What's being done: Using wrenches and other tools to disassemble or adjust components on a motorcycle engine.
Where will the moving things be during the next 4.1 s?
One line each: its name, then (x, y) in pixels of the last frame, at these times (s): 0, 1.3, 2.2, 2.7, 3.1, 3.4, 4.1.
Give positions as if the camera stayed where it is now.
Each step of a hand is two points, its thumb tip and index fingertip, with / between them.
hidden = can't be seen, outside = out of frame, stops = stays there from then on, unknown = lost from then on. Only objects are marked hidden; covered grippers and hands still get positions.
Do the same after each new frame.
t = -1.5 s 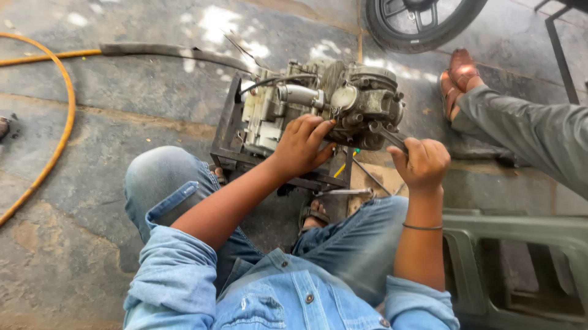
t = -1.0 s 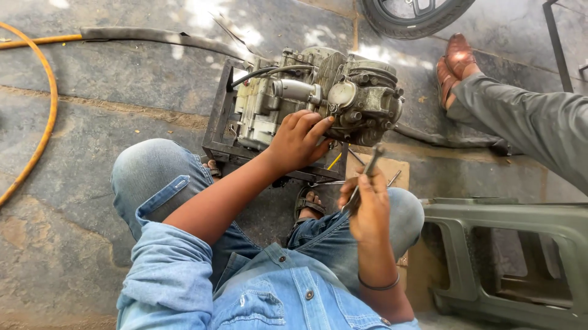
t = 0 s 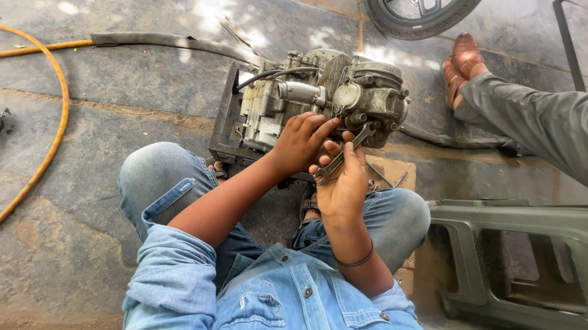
steel open-ended wrench: (344, 154) (347, 152) (344, 144) (348, 126) (349, 135) (349, 137) (350, 141)
motorcycle engine: (323, 101) (326, 101) (330, 101) (346, 104) (349, 105) (342, 105) (338, 109)
left hand: (328, 144)/(335, 119) (329, 141)/(332, 118) (329, 158)/(323, 160) (332, 132)/(324, 135) (330, 145)/(326, 150) (327, 146)/(322, 153) (331, 150)/(326, 148)
right hand: (354, 146)/(346, 135) (368, 132)/(353, 132) (383, 136)/(355, 135) (398, 164)/(376, 162) (370, 164)/(357, 166) (353, 171)/(336, 171) (362, 140)/(342, 137)

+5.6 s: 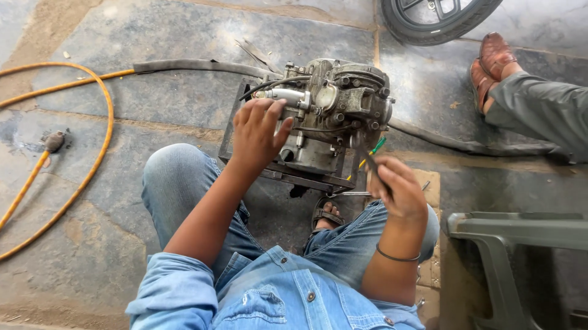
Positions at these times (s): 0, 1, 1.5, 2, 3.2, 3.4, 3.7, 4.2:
steel open-ended wrench: (372, 167) (328, 147) (395, 156) (326, 148) (330, 150) (350, 151) (391, 158) (393, 158)
motorcycle engine: (319, 112) (313, 107) (312, 108) (311, 106) (312, 106) (311, 104) (308, 111) (302, 106)
left hand: (289, 121)/(282, 104) (284, 125)/(270, 98) (283, 125)/(269, 99) (284, 126)/(268, 99) (286, 127)/(268, 100) (284, 126)/(268, 99) (284, 126)/(268, 100) (293, 136)/(289, 116)
right hand: (385, 169)/(371, 166) (332, 146)/(330, 135) (392, 156)/(384, 154) (333, 141)/(335, 133) (336, 144)/(337, 134) (352, 145)/(352, 137) (389, 142)/(382, 138) (409, 148)/(399, 140)

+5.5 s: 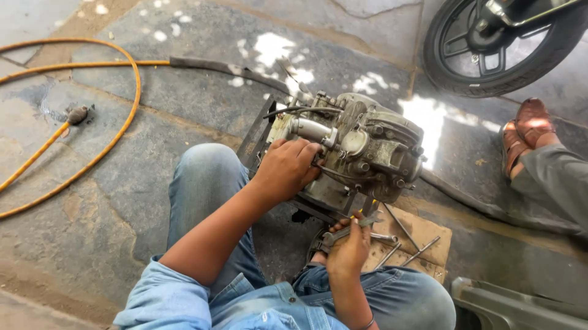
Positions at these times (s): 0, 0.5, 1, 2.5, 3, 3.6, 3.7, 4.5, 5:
steel open-ended wrench: (349, 230) (338, 239) (343, 241) (375, 188) (440, 190) (370, 190) (371, 191) (391, 197) (386, 198)
motorcycle engine: (342, 147) (333, 141) (331, 134) (335, 128) (343, 133) (328, 130) (328, 129) (328, 132) (324, 133)
left hand: (317, 166)/(315, 147) (315, 169)/(307, 156) (317, 168)/(319, 147) (319, 169)/(318, 151) stops
right hand: (350, 219)/(348, 212) (341, 231)/(342, 222) (339, 256)/(346, 241) (364, 208)/(375, 186) (414, 206)/(411, 189) (360, 210)/(373, 189) (361, 208)/(374, 188) (388, 210)/(397, 194) (380, 204)/(389, 186)

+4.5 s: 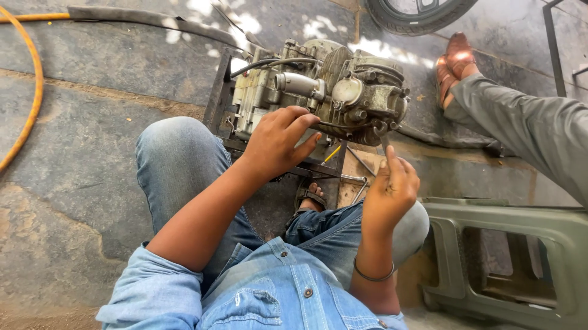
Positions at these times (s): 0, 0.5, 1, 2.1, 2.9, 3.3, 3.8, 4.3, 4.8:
steel open-ended wrench: (387, 152) (383, 154) (419, 165) (382, 155) (409, 160) (401, 160) (398, 161) (393, 165) (391, 166)
motorcycle engine: (322, 94) (319, 96) (320, 94) (330, 97) (344, 105) (340, 98) (336, 101) stops
left hand: (317, 136)/(316, 119) (316, 137)/(314, 120) (316, 137)/(315, 120) (316, 135)/(314, 119) (377, 128)/(374, 126) (384, 132)/(384, 127) (384, 140)/(392, 123) (384, 138)/(384, 130) (384, 142)/(390, 127)
right hand: (385, 164)/(394, 149) (379, 161)/(385, 142) (408, 169)/(419, 155) (384, 153)/(374, 152) (419, 159)/(407, 156) (410, 157)/(398, 158) (405, 158)/(395, 158) (401, 162)/(390, 161) (399, 160)/(388, 161)

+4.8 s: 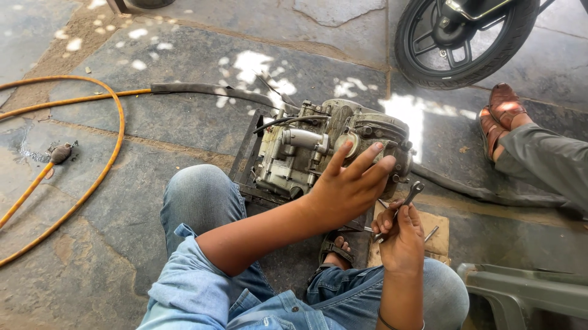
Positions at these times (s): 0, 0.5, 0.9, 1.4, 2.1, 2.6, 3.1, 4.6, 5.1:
steel open-ended wrench: (400, 212) (397, 211) (394, 209) (396, 212) (390, 206) (356, 211) (356, 205) (341, 206) (347, 206)
left hand: (378, 187)/(384, 173) (380, 192)/(384, 173) (376, 187)/(380, 173) (384, 195)/(388, 176) (383, 193)/(387, 172) (350, 153)/(355, 129) (348, 151)/(354, 130) (355, 182)/(364, 140) (354, 182)/(362, 141)
right hand: (408, 207)/(395, 207) (404, 206)/(392, 206) (401, 204)/(388, 205) (403, 207)/(390, 206) (398, 200)/(387, 196) (359, 216)/(349, 198) (358, 203)/(348, 190) (339, 212)/(333, 196) (344, 210)/(339, 195)

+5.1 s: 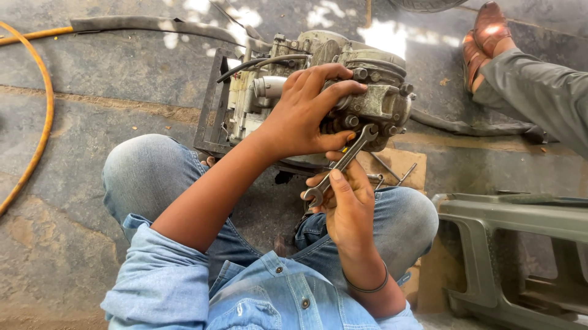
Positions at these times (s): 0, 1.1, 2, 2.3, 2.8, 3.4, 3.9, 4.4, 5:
steel open-ended wrench: (341, 166) (392, 139) (381, 130) (377, 137) (358, 163) (375, 190) (327, 163) (341, 156) (353, 163)
motorcycle engine: (319, 93) (314, 95) (307, 104) (311, 105) (322, 109) (323, 107) stops
right hand: (338, 171)/(331, 154) (371, 138)/(377, 135) (375, 130)/(382, 122) (369, 136)/(379, 124) (363, 176)/(367, 159) (368, 198)/(359, 185) (313, 177)/(300, 163) (332, 167)/(317, 148) (354, 178)/(341, 165)

